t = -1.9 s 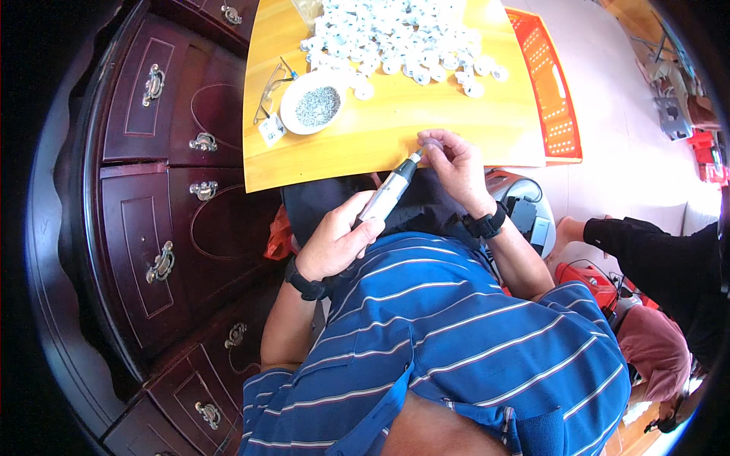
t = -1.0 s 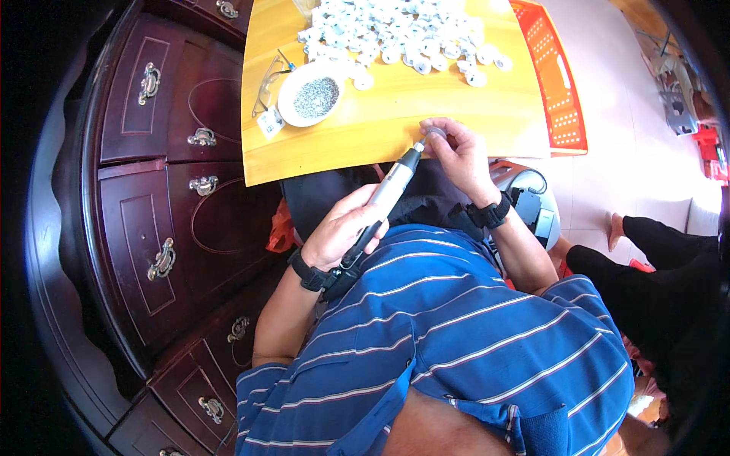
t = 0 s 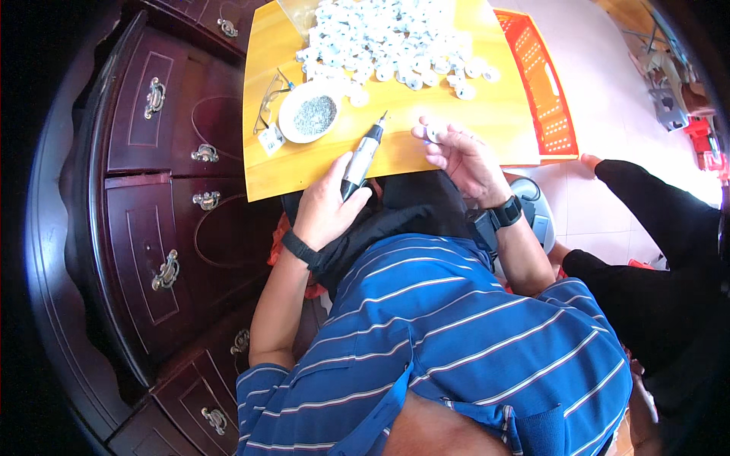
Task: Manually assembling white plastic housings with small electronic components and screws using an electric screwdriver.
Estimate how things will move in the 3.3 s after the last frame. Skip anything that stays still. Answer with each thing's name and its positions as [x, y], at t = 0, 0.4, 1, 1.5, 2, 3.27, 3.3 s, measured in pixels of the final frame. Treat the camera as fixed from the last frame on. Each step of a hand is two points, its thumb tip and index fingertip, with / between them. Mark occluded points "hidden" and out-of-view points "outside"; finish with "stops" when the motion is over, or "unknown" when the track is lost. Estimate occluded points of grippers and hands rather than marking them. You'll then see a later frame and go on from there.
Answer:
electric screwdriver: [358, 166] [362, 146] [359, 137] [350, 136] stops
round white plastic housing: [435, 133] [433, 133] [440, 127] [440, 126] [438, 113] hidden hidden
eyeglasses: [269, 99] [269, 99] [269, 99] [269, 99] [266, 108] [273, 368] [257, 387]
left hand: [362, 193]/[348, 155] [364, 174]/[347, 142] [362, 169]/[345, 141] [298, 149]/[286, 135] [251, 126]/[249, 126] [200, 396]/[180, 435] [199, 424]/outside
right hand: [444, 133]/[424, 120] [442, 129]/[419, 122] [442, 129]/[429, 116] [442, 122]/[431, 116] [437, 107]/[427, 104] [538, 270]/[539, 219] [558, 341]/[574, 292]

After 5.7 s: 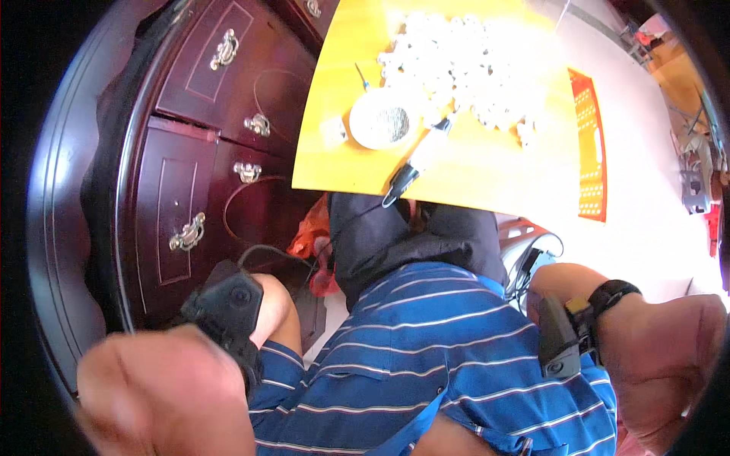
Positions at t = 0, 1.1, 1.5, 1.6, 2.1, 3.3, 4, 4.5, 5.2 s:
round white plastic housing: hidden [486, 149] [479, 166] [477, 172] [473, 178] [468, 197] [473, 208] [441, 231] [444, 223]
small blue-handled screwdriver: [364, 81] [325, 61] [424, 164] [428, 175] [426, 186] [454, 187] [437, 191] [426, 206] [410, 231]

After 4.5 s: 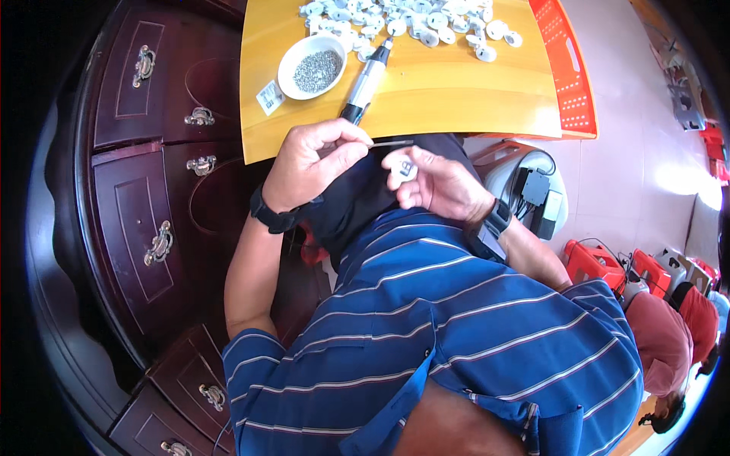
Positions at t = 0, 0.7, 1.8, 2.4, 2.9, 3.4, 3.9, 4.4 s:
small blue-handled screwdriver: [372, 145] [356, 174] [357, 168] [360, 174] [365, 173] [369, 174] [370, 174] [506, 175]
left hand: [360, 150]/[364, 146] [344, 180]/[345, 177] [355, 167]/[357, 167] [352, 173]/[356, 168] [346, 178]/[353, 172] [346, 181]/[353, 175] [347, 179]/[356, 173] [530, 211]/[539, 170]
right hand: [419, 147]/[387, 165] [425, 141]/[387, 144] [415, 155]/[385, 172] [414, 145]/[384, 161] [410, 150]/[377, 154] [412, 152]/[378, 159] [410, 152]/[377, 160] [576, 207]/[570, 194]

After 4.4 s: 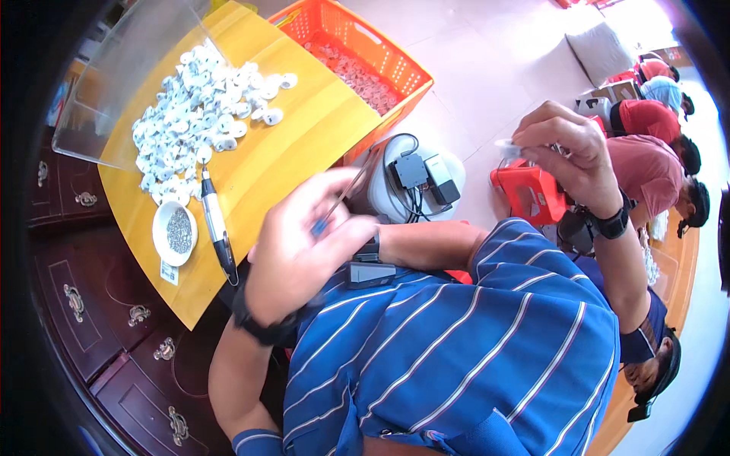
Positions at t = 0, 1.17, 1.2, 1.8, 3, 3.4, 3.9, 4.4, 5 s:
round white plastic housing: hidden [281, 237] [279, 236] [300, 217] [305, 206] [304, 206] [289, 237] [287, 247] [286, 256]
small blue-handled screwdriver: [332, 210] [371, 155] [362, 155] [276, 149] [278, 106] [268, 168] [264, 258] [264, 264] hidden
round white plastic housing: [508, 148] [388, 168] [379, 166] [288, 158] [297, 92] hidden hidden hidden hidden
left hand: [373, 222]/[364, 177] [396, 194]/[387, 156] [384, 193]/[376, 154] [302, 171]/[286, 149] [318, 103]/[290, 85] [245, 227]/[252, 209] [252, 278]/[255, 261] [252, 282]/[254, 268] [257, 281]/[256, 281]
right hand: [420, 177]/[403, 173] [323, 228]/[311, 220] [312, 224]/[300, 219] [304, 197]/[288, 211] [311, 187]/[293, 199] [314, 182]/[287, 199] [294, 212]/[269, 233] [290, 221]/[267, 242] [286, 232]/[271, 254]

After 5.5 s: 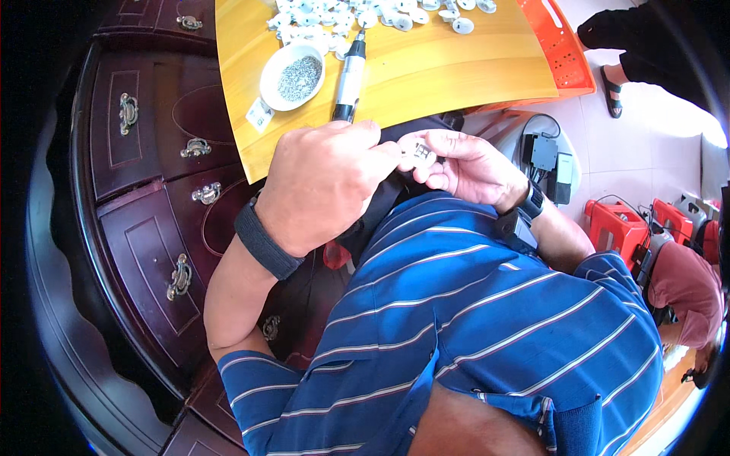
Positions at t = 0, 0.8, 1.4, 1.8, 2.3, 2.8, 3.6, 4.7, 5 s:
right hand: [438, 133]/[401, 143] [431, 134]/[394, 145] [426, 140]/[391, 151] stops

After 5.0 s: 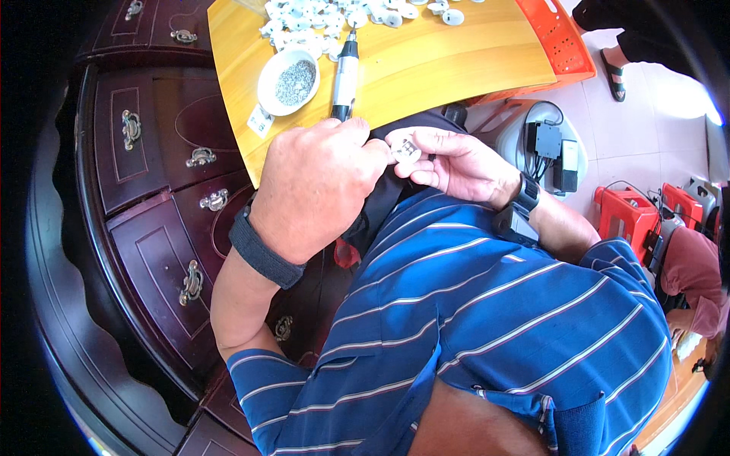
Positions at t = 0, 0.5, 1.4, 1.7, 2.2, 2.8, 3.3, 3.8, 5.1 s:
round white plastic housing: [406, 149] [405, 152] [405, 145] [412, 118] [429, 77] [430, 74] [426, 75] [411, 90] [420, 102]
small blue-handled screwdriver: [395, 153] [393, 151] [391, 149] [380, 126] [445, 114] [433, 125] [379, 101] [374, 103] [386, 105]
left hand: [366, 163]/[372, 154] [371, 166]/[368, 164] [366, 157]/[372, 147] [367, 136]/[369, 133] [444, 114]/[442, 101] [444, 123]/[439, 114] [406, 110]/[405, 106] [390, 100]/[386, 96] [405, 109]/[403, 105]
right hand: [423, 132]/[389, 139] [420, 136]/[388, 143] [423, 131]/[388, 138] [432, 102]/[395, 104] [452, 67]/[413, 64] [458, 68]/[417, 61] [450, 72]/[417, 61] [436, 90]/[414, 69] [422, 101]/[401, 90]

